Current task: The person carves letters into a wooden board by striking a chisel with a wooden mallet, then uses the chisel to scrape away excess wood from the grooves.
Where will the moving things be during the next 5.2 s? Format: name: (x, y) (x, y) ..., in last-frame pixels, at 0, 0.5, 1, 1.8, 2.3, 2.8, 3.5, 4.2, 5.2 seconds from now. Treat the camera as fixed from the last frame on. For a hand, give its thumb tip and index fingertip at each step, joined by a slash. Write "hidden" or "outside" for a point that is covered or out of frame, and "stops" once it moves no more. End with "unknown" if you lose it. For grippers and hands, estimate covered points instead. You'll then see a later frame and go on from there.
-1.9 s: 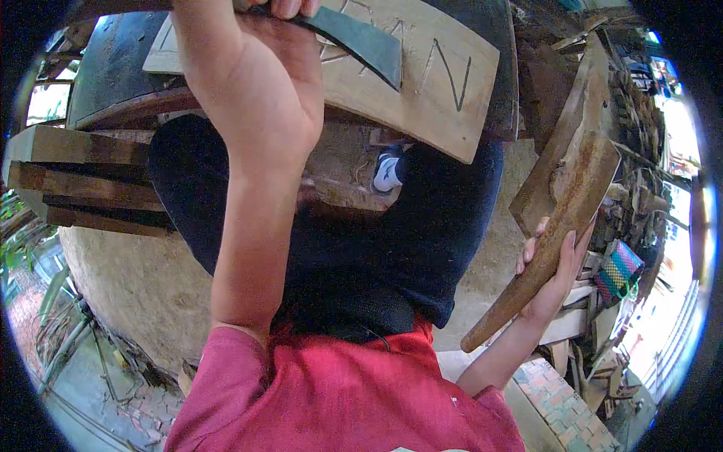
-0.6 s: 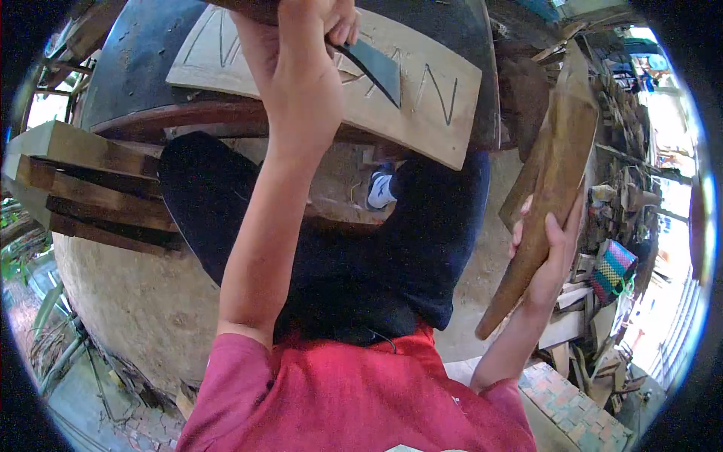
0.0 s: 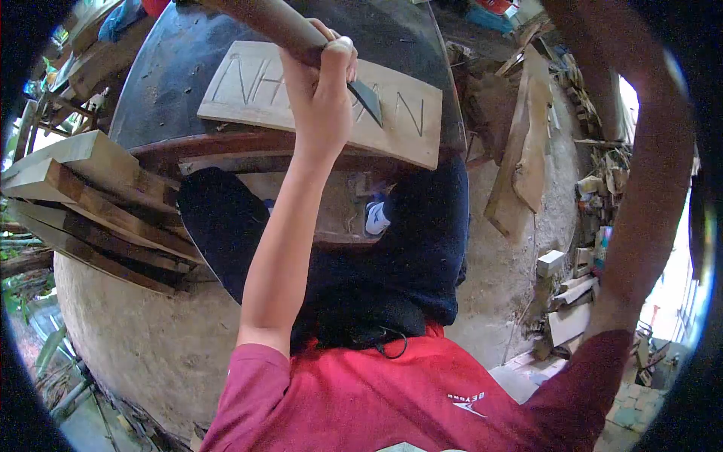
wide chisel with wooden handle: (311, 47) (297, 66) (315, 66) (320, 82) (324, 100) (322, 110) (319, 116) (321, 98) (312, 103)
flat wooden mallet: (436, 116) (180, 16) (388, 100) (478, 171) (473, 171) (471, 171) (471, 172) (469, 189) (468, 189)
left hand: (348, 41)/(330, 45) (327, 53)/(311, 58) (344, 59)/(331, 56) (328, 59)/(322, 66) (321, 78)/(328, 85) (325, 85)/(313, 89) (327, 103)/(303, 92) (317, 92)/(302, 85) (311, 93)/(299, 89)

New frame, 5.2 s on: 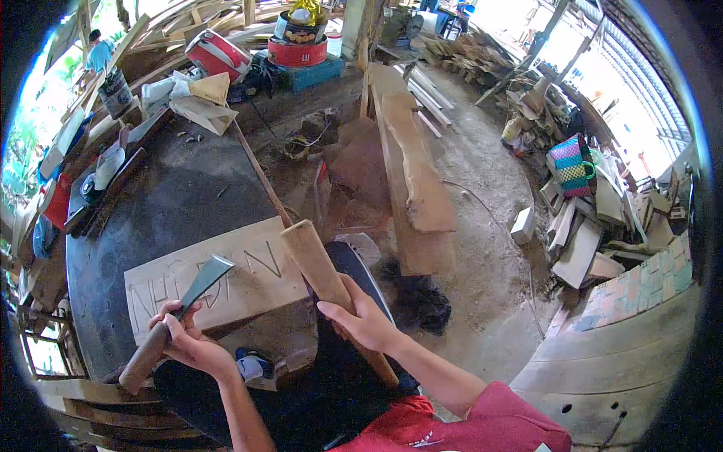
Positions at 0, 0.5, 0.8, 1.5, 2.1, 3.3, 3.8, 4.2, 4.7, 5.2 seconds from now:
wide chisel with wooden handle: (173, 319) (174, 317) (175, 317) (173, 315) (173, 315) (264, 391) (194, 349) (204, 405) (218, 379) (222, 327)
left hand: (166, 316)/(161, 312) (166, 317)/(161, 312) (167, 316)/(161, 311) (168, 313)/(165, 307) (170, 303)/(171, 294) (265, 368)/(264, 363) (189, 325)/(195, 329) (208, 385)/(208, 389) (222, 356)/(219, 358) (233, 297)/(227, 302)
right hand: (320, 305)/(324, 276) (321, 305)/(324, 281) (321, 306)/(324, 278) (323, 298)/(325, 280) (327, 293)/(328, 287) stops

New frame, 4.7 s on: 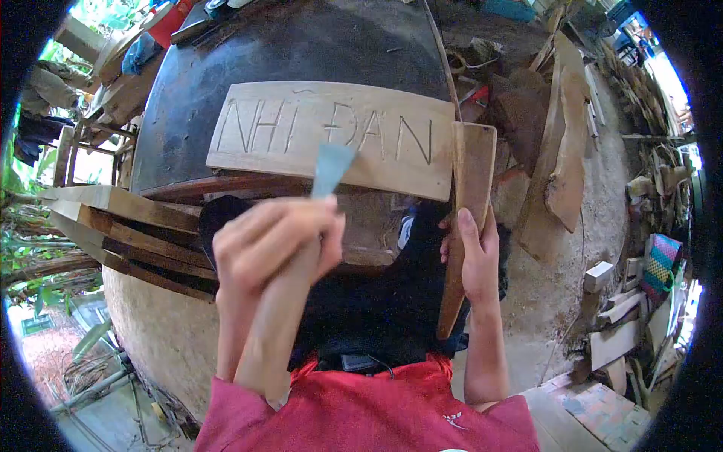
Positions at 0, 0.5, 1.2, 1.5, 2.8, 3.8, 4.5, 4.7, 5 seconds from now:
wide chisel with wooden handle: (307, 243) (356, 180) (361, 279) (298, 142) (312, 49) stops
flat wooden mallet: (468, 220) (468, 215) (467, 206) (486, 184) (413, 70) stops
left hand: (329, 216)/(328, 217) (391, 151)/(384, 153) (404, 242)/(396, 241) (329, 123)/(321, 119) (330, 32)/(326, 29) stops
right hand: (464, 208)/(461, 205) (464, 208)/(461, 205) (459, 212)/(460, 204) (467, 198)/(505, 162) (165, 389)/(164, 371) (198, 401)/(192, 390) stops

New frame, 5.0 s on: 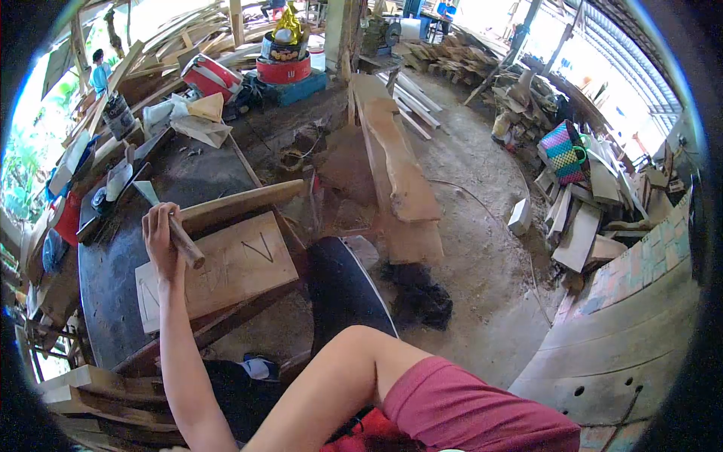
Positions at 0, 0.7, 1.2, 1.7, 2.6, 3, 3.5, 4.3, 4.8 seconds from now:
flat wooden mallet: (234, 205) (233, 204) (233, 204) (232, 206) (234, 203) (236, 202) (234, 202) (228, 206) (211, 212)
right hand: outside outside outside outside (220, 237)/(226, 201) (210, 274)/(199, 222) outside outside (221, 221)/(219, 190)

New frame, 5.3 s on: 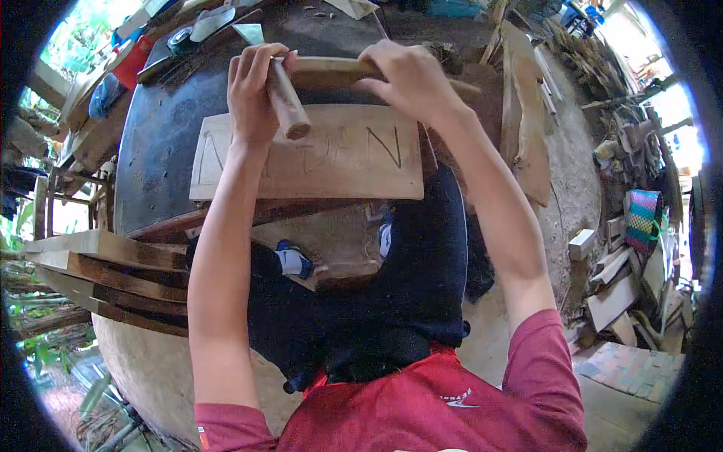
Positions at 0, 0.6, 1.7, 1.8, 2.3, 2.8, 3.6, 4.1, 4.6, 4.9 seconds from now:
wide chisel with wooden handle: (273, 77) (276, 76) (276, 74) (276, 73) (278, 74) (278, 78) (283, 76) (283, 76) (283, 75) (302, 74)
flat wooden mallet: (373, 75) (513, 183) (456, 174) (452, 172) (448, 179) (445, 176) (438, 187) stops
left hand: (292, 56)/(286, 49) (300, 58)/(291, 53) (292, 55)/(288, 51) (293, 55)/(288, 50) (296, 59)/(291, 50) (288, 68)/(294, 64) (293, 64)/(298, 55) (291, 61)/(297, 47) (295, 63)/(299, 51) (318, 65)/(322, 46)
right hand: (363, 83)/(372, 61) (502, 184)/(500, 186) (443, 195)/(454, 167) (444, 190)/(460, 164) (433, 198)/(446, 171) (434, 197)/(449, 176) (425, 197)/(432, 188) stops

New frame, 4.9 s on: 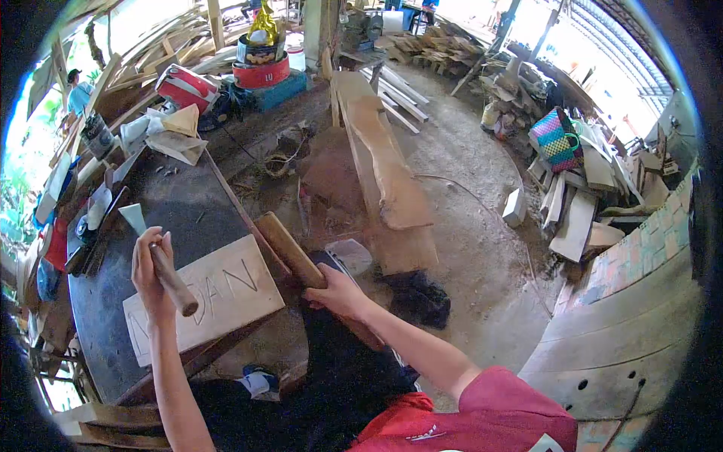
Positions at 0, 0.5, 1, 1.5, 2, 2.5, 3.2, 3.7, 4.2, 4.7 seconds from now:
wide chisel with wooden handle: (157, 257) (218, 296) (228, 304) (257, 328) (260, 337) (283, 356) (191, 359) (175, 337) (179, 329) (182, 329)
left hand: (165, 242)/(157, 230) (233, 276)/(215, 259) (246, 286)/(233, 276) (276, 317)/(271, 313) (279, 323)/(272, 319) (301, 339)/(285, 337) (193, 351)/(191, 339) (155, 351)/(175, 335) (165, 344)/(181, 327) (174, 338)/(187, 331)

